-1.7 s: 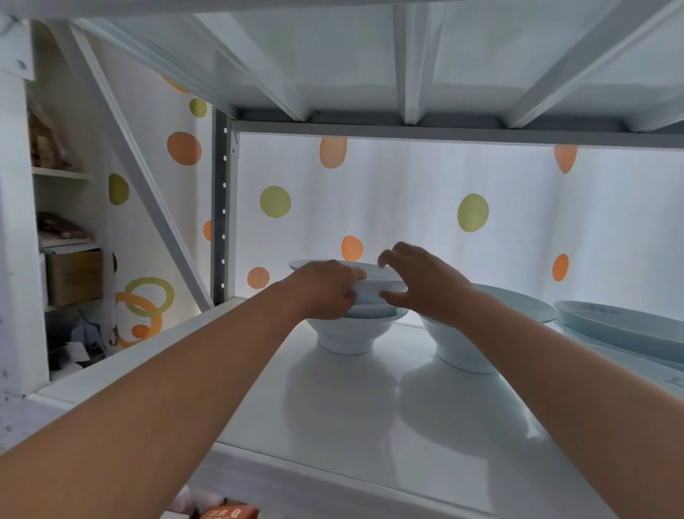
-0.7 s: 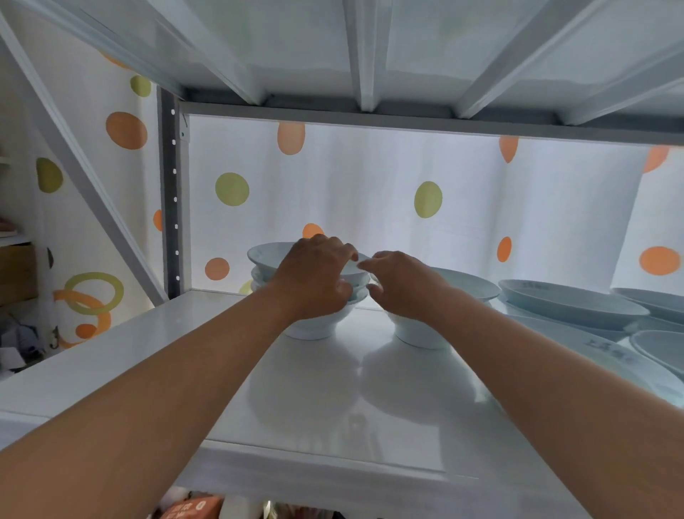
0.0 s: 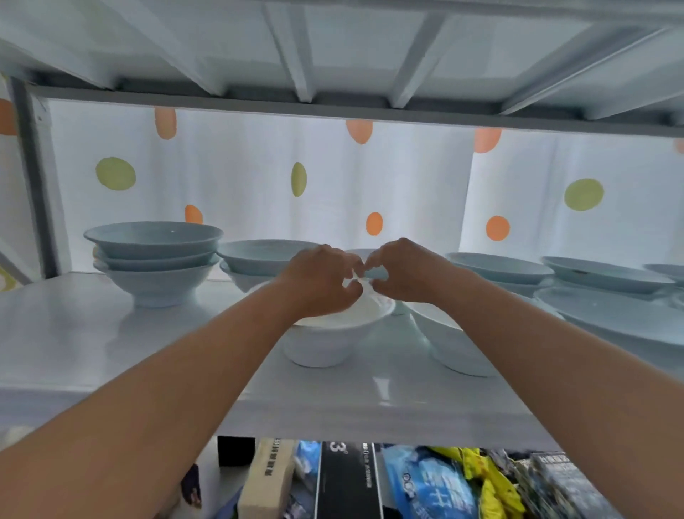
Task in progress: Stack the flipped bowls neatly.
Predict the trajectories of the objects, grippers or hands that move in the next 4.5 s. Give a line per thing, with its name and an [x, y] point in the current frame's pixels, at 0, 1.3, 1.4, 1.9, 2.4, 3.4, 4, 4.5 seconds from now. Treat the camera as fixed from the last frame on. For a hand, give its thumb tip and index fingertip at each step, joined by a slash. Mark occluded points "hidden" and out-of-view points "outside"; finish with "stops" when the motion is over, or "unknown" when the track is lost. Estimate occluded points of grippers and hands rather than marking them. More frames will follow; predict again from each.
pale blue ceramic bowl: [324, 326] [320, 309] [323, 309] [355, 314] [368, 350] [396, 350] [489, 358] [496, 360]
pale blue ceramic bowl: [465, 337] [483, 303] [476, 291] [392, 261] [371, 297] [385, 301] [476, 308] [486, 312]
pale blue ceramic bowl: [615, 326] [615, 326] [615, 326] [615, 326] [615, 326] [647, 339] [660, 310] [564, 244]
left hand: [360, 279]/[365, 273] [343, 334]/[343, 327] [347, 335]/[346, 327] [386, 344]/[390, 326] [366, 346]/[352, 297] [446, 351]/[390, 337] [558, 364]/[500, 346] [558, 367]/[500, 345]
right hand: [371, 278]/[361, 264] [457, 322]/[444, 312] [452, 307]/[444, 301] [385, 271]/[379, 265] [366, 308]/[363, 305] [586, 339]/[594, 302] [665, 311]/[665, 319] [597, 247]/[604, 256]

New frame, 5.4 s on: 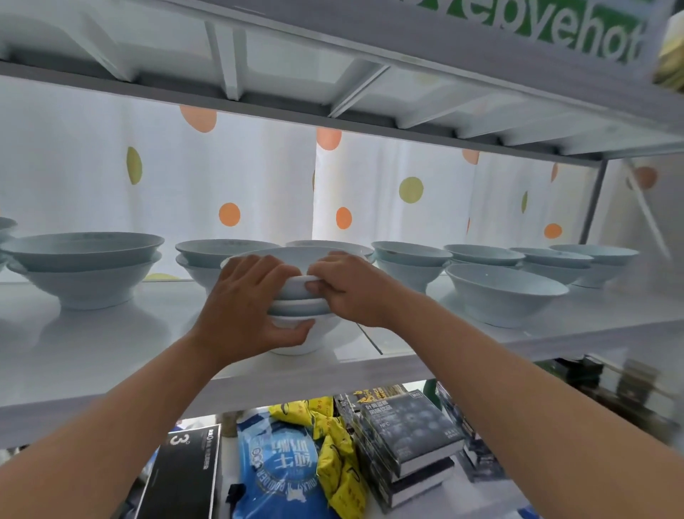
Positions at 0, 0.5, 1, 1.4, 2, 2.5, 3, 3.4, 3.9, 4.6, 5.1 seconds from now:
pale blue ceramic bowl: [504, 293] [504, 293] [468, 295] [454, 234] [412, 225] [396, 244] [405, 241] [414, 243] stops
pale blue ceramic bowl: [326, 248] [326, 248] [326, 248] [326, 248] [326, 248] [326, 248] [326, 248] [333, 251] [331, 251] [316, 245] [309, 210]
left hand: [309, 315]/[292, 279] [439, 310]/[442, 295] [458, 309]/[439, 309] [448, 316]/[434, 304] [438, 295]/[426, 293] [431, 295]/[417, 294] [435, 296]/[422, 294] [436, 294]/[429, 297] [263, 190]/[263, 201] [221, 273]/[219, 267] [226, 274]/[220, 273]
right hand: [313, 281]/[326, 293] [452, 290]/[449, 260] [518, 302]/[526, 304] [509, 241]/[515, 242] [440, 230]/[437, 228] [425, 250]/[425, 251] [416, 248]/[406, 232] [354, 265]/[355, 266] [354, 263]/[353, 266] [341, 255]/[354, 262] [333, 219]/[335, 220]

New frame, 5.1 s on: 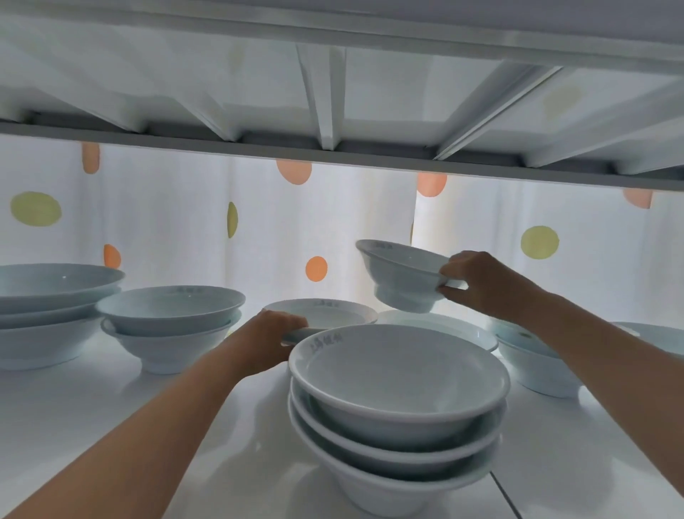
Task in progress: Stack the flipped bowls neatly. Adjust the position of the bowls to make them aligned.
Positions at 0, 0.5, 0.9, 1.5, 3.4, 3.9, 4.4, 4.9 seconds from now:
pale blue ceramic bowl: [408, 274] [331, 286] [325, 299] [327, 307] [344, 303] stops
pale blue ceramic bowl: [444, 327] [444, 327] [444, 327] [444, 327] [423, 302] [439, 277] [518, 263] outside
left hand: [302, 350]/[293, 351] [306, 350]/[300, 331] [306, 335]/[295, 324] [315, 338]/[312, 311] [340, 326]/[336, 315] [335, 318]/[342, 301] [479, 276]/[473, 251] outside
right hand: [441, 287]/[443, 288] [363, 293]/[367, 293] [358, 310]/[372, 310] [352, 315]/[373, 312] [466, 308]/[447, 315] [483, 278]/[466, 282] [611, 265]/[578, 267] outside

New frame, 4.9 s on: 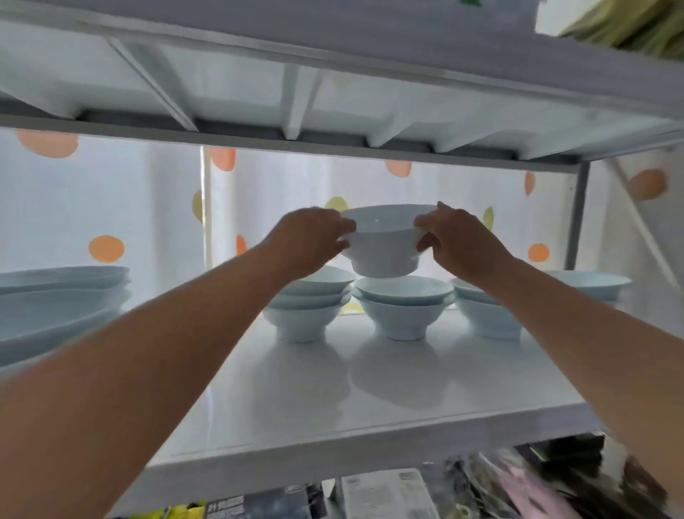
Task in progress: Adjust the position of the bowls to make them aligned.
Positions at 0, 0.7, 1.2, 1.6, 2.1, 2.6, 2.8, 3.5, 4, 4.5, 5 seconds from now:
pale blue ceramic bowl: [37, 362] [37, 362] [37, 362] [37, 362] [37, 362] [37, 362] [37, 362] [116, 384] [171, 354] [187, 339] [191, 335]
pale blue ceramic bowl: [48, 337] [48, 337] [48, 337] [48, 337] [48, 337] [48, 337] [48, 337] [109, 351] [167, 326] [185, 314] [188, 312]
pale blue ceramic bowl: [48, 308] [48, 308] [48, 308] [48, 308] [48, 308] [48, 308] [48, 308] [101, 313] [164, 295] [184, 284] [186, 282]
pale blue ceramic bowl: [387, 238] [419, 267] [403, 280] [399, 279] [412, 278] stops
left hand: [350, 235]/[353, 225] [401, 265]/[397, 263] [389, 274]/[391, 278] [379, 279]/[387, 277] [307, 269]/[309, 255] outside/[4, 301] outside outside/[6, 299] [89, 284]/[98, 278] [121, 282]/[121, 275] [129, 281]/[123, 281]
right hand: [442, 234]/[421, 233] [469, 271]/[456, 275] [460, 284]/[453, 288] [461, 284]/[443, 283] [386, 277]/[362, 251] [139, 316]/[152, 289] [27, 352]/[64, 315] [93, 337]/[138, 302] [146, 329]/[202, 283] [169, 312]/[222, 272] [168, 293]/[218, 278]

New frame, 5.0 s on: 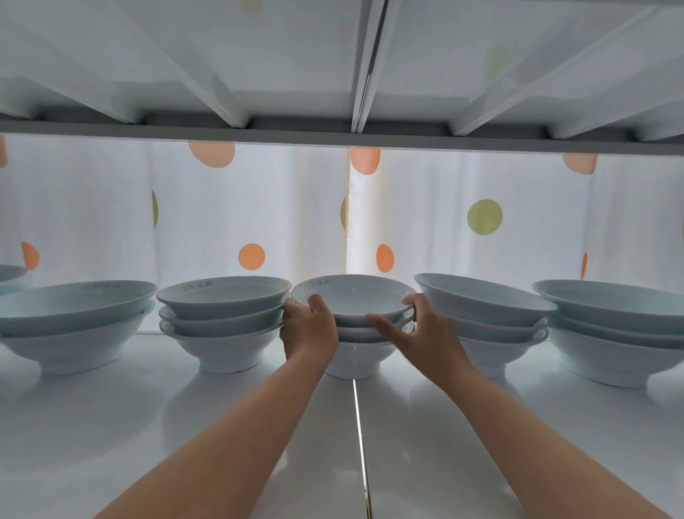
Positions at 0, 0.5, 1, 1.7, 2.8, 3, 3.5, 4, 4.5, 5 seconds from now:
stack of three pale blue bowls: [10, 278] [10, 278] [10, 278] [10, 278] [10, 278] [10, 278] [10, 278] outside outside outside
stack of two pale blue bowls: [73, 324] [73, 324] [73, 324] [73, 324] [92, 321] [102, 322] [119, 319] stops
pale blue ceramic bowl: [354, 358] [355, 355] [355, 352] [347, 343] stops
pale blue ceramic bowl: [354, 333] [354, 329] [354, 326] [349, 317] stops
left hand: [307, 299]/[292, 297] [343, 309]/[318, 287] [355, 347]/[308, 288] [222, 337]/[196, 307] [42, 336]/[49, 316] [48, 335]/[57, 312] outside outside outside outside
right hand: [369, 320]/[399, 299] [369, 315]/[398, 297] [369, 329]/[403, 278] [300, 326]/[321, 294] [51, 339]/[78, 325] [59, 337]/[87, 322] outside outside outside outside

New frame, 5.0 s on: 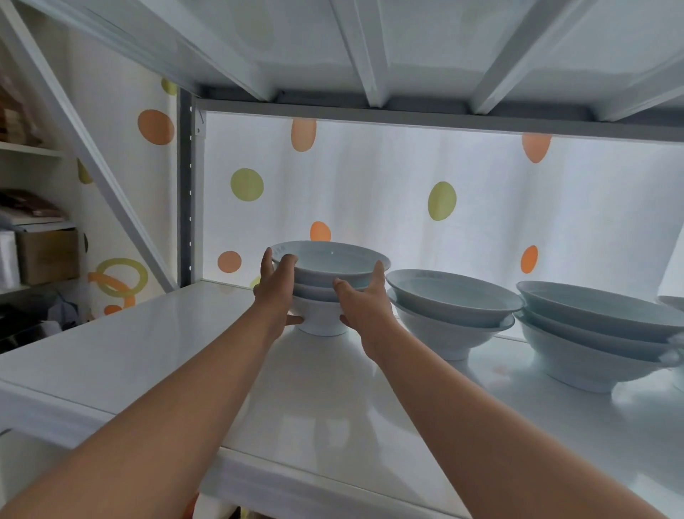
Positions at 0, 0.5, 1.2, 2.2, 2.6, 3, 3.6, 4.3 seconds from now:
left hand: [291, 258]/[271, 248] [373, 281]/[340, 259] outside unknown
right hand: [335, 279]/[379, 257] [421, 316]/[430, 272] outside unknown

